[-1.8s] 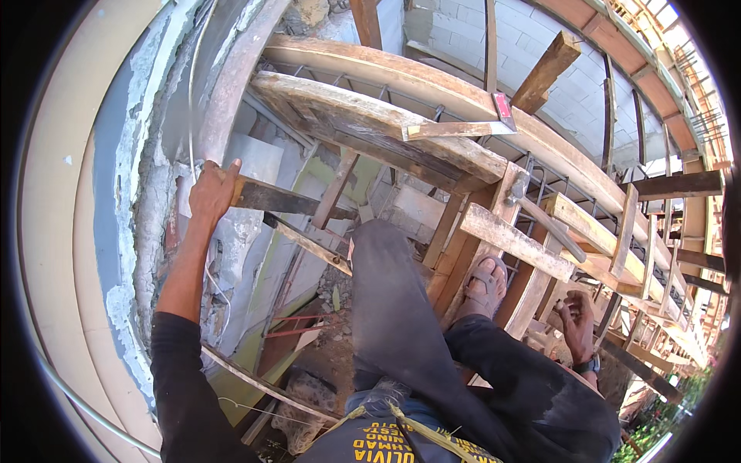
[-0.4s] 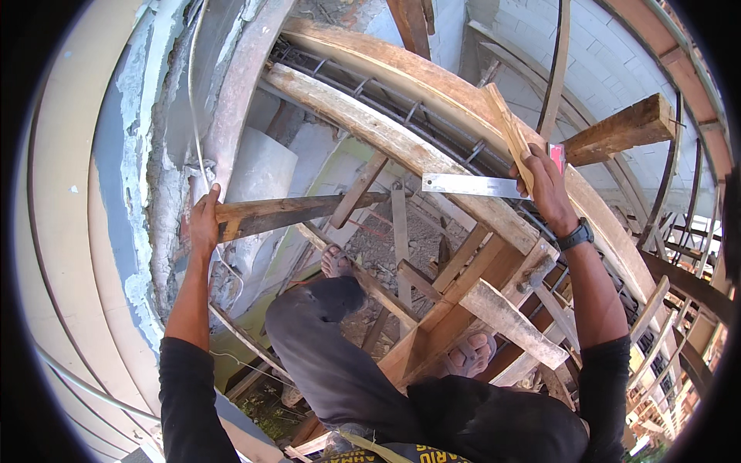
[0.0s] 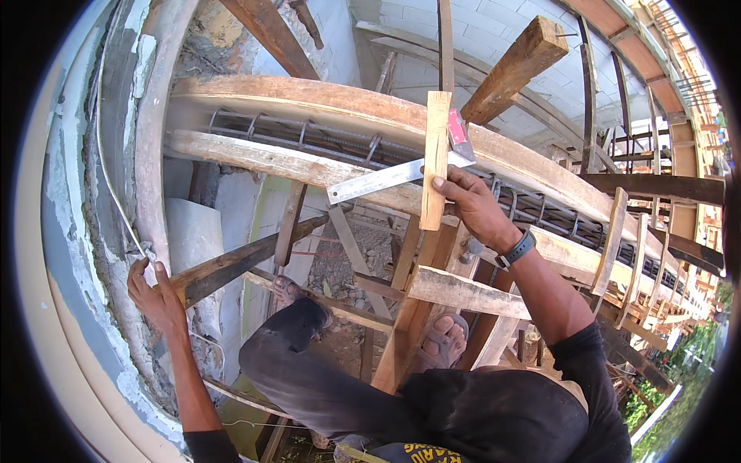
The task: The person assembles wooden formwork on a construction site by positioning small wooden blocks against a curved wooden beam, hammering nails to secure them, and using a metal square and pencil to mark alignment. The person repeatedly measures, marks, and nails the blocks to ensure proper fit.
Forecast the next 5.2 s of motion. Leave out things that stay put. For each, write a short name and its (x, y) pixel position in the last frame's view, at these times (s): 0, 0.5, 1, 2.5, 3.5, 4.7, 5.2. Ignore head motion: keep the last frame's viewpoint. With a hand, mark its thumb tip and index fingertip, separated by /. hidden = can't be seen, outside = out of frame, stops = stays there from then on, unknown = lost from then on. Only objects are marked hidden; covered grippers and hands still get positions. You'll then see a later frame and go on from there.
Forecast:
small wooden block: (435, 160) (360, 220) (364, 240) (383, 155) (393, 155) (405, 157) (415, 160)
metal try square with pink label: (405, 172) (405, 172) (405, 172) (567, 202) (566, 212) stops
left hand: (154, 261)/(147, 258) (373, 243)/(375, 230) (350, 242)/(374, 255) (389, 184)/(370, 167) (395, 160)/(382, 155) (404, 171)/(385, 175) (404, 219)/(394, 196)
right hand: (436, 177)/(423, 177) (381, 281)/(379, 232) (389, 242)/(390, 220) (554, 218)/(570, 222) (499, 229)/(508, 222) (493, 239)/(503, 232) (487, 259)/(498, 248)

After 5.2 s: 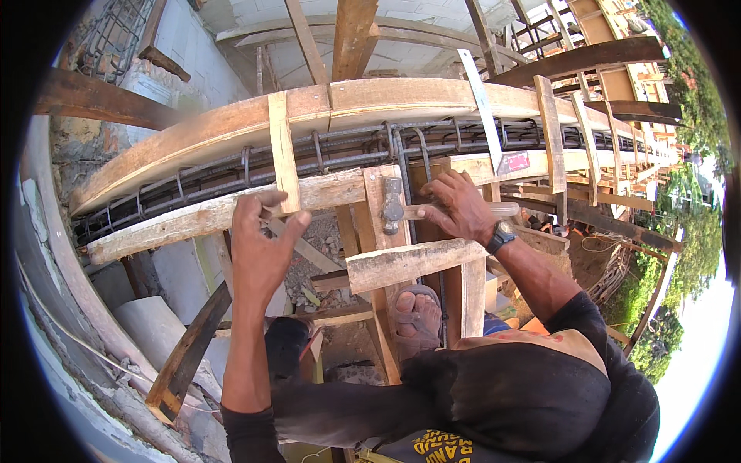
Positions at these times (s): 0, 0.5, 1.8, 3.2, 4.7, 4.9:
left hand: (297, 224)/(277, 204) (383, 385)/(369, 375) (392, 360)/(384, 339) (352, 396)/(345, 368) (346, 459)/(345, 446) outside/(358, 450)
right hand: (417, 212)/(425, 194) (402, 227)/(418, 207) (394, 219)/(412, 202) (397, 220)/(415, 201) (408, 215)/(423, 195) (411, 217)/(424, 195)

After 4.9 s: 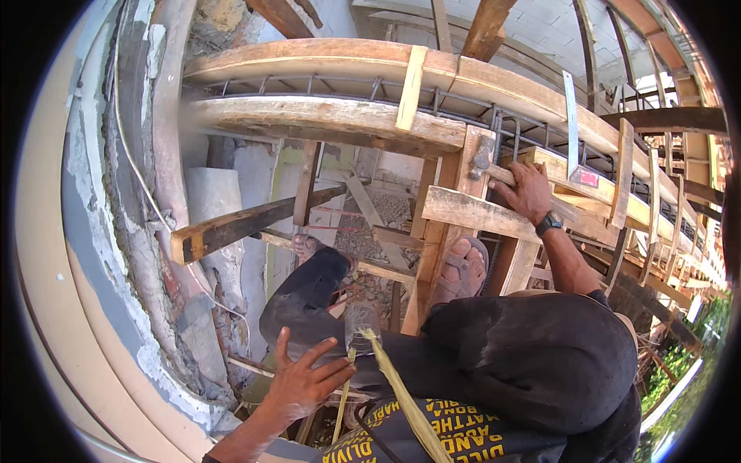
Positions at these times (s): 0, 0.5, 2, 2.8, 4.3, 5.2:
hammer with wooden handle: (507, 177) (507, 177) (510, 179) (502, 130) (452, 31) (449, 48)
metal nail: hidden (335, 203) (419, 54) (415, 53) (419, 51) hidden
left hand: (333, 387)/(350, 371) (335, 206)/(315, 191) (416, 51)/(415, 51) (412, 50)/(412, 50) (418, 57)/(413, 53) (415, 56)/(413, 53)
right hand: (493, 185)/(509, 175) (506, 188)/(518, 170) (515, 204)/(518, 184) (505, 165)/(513, 163) (463, 68)/(476, 80) (457, 82)/(474, 92)

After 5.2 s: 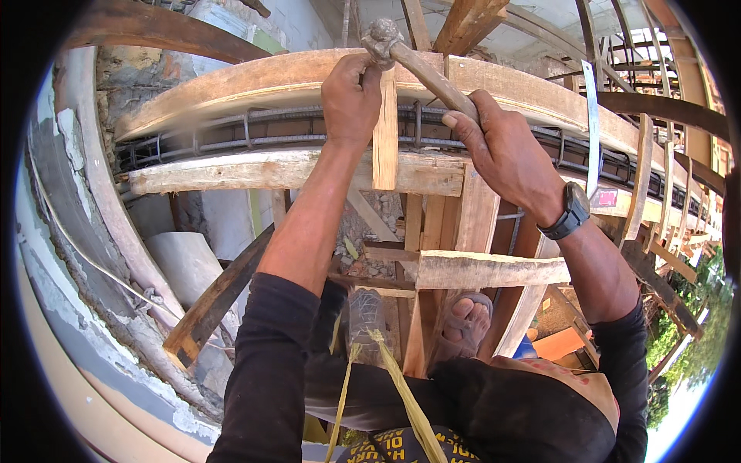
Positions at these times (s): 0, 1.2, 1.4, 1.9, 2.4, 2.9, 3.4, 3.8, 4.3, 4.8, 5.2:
small wooden block: (386, 122) (386, 122) (388, 118) (378, 104) stops
hammer with wooden handle: (440, 84) (443, 82) (470, 63) (474, 89) (458, 87) (456, 78) (448, 84) (434, 103) (459, 83) (488, 47) (475, 64)
left hand: (379, 64)/(375, 58) (385, 66)/(376, 65) (388, 75)/(361, 65) (396, 114)/(366, 124) stops
right hand: (450, 119)/(475, 122) (450, 112)/(473, 122) (478, 106)/(487, 121) (484, 125)/(491, 143) (465, 123)/(481, 140) (464, 110)/(478, 127) (457, 120)/(476, 124) (449, 133)/(466, 126) (463, 98)/(467, 130) (478, 63)/(480, 103) (479, 96)/(488, 117)

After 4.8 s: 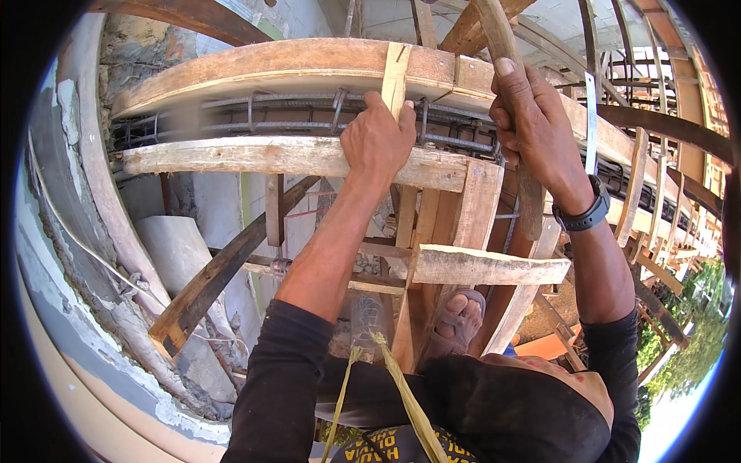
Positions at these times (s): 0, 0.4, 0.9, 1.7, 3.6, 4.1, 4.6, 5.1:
small wooden block: (393, 96) (390, 99) (391, 98) (391, 96) (390, 98) (392, 96) (375, 97) (379, 93)
hammer with wooden handle: (506, 52) (492, 67) (466, 79) (478, 72) (487, 56) (490, 54) (474, 31) (454, 51)
right hand: (496, 66)/(493, 104) (494, 97)/(498, 118) (471, 125)/(489, 118) (479, 118)/(495, 107) (494, 73)/(500, 83) (491, 65)/(497, 98) (469, 55)/(478, 76) (459, 71)/(477, 87)

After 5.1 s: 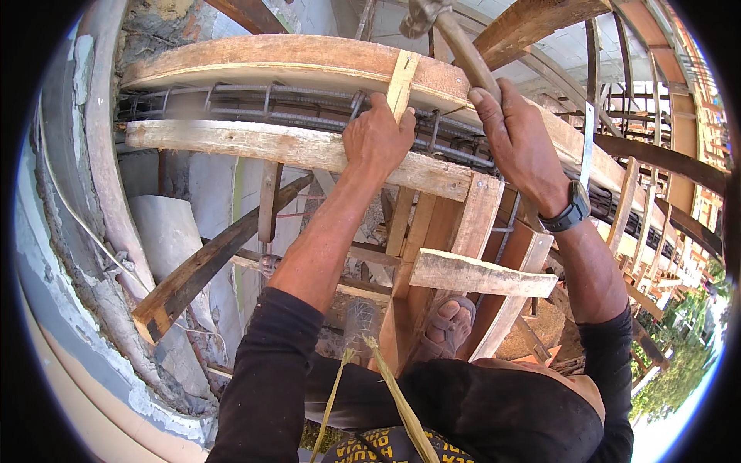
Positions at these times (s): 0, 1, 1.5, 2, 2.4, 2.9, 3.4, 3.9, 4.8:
small wooden block: (397, 100) (390, 101) (396, 101) (395, 100) (392, 100) (397, 97) (386, 100) (388, 99) (396, 118)
metal try square with pink label: (587, 159) (587, 159) (587, 159) (587, 159) (587, 159) (587, 159) (587, 159) (597, 176) (461, 205)
hammer with wooden handle: (475, 69) (514, 53) (494, 77) (465, 83) (461, 72) (454, 88) (507, 132) (556, 187) (556, 187)
left hand: (407, 114)/(380, 114) (402, 116)/(374, 117) (408, 113)/(381, 116) (407, 117)/(378, 122) (405, 114)/(377, 119) (407, 116)/(377, 119) (398, 114)/(368, 113) (399, 113)/(368, 111) (423, 269)/(416, 244)
right hand: (481, 89)/(491, 105) (497, 86)/(502, 88) (484, 112)/(490, 109) (470, 107)/(481, 121) (463, 107)/(474, 115) (464, 103)/(473, 116) (512, 157)/(516, 168) (558, 178)/(574, 179) (394, 223)/(417, 180)

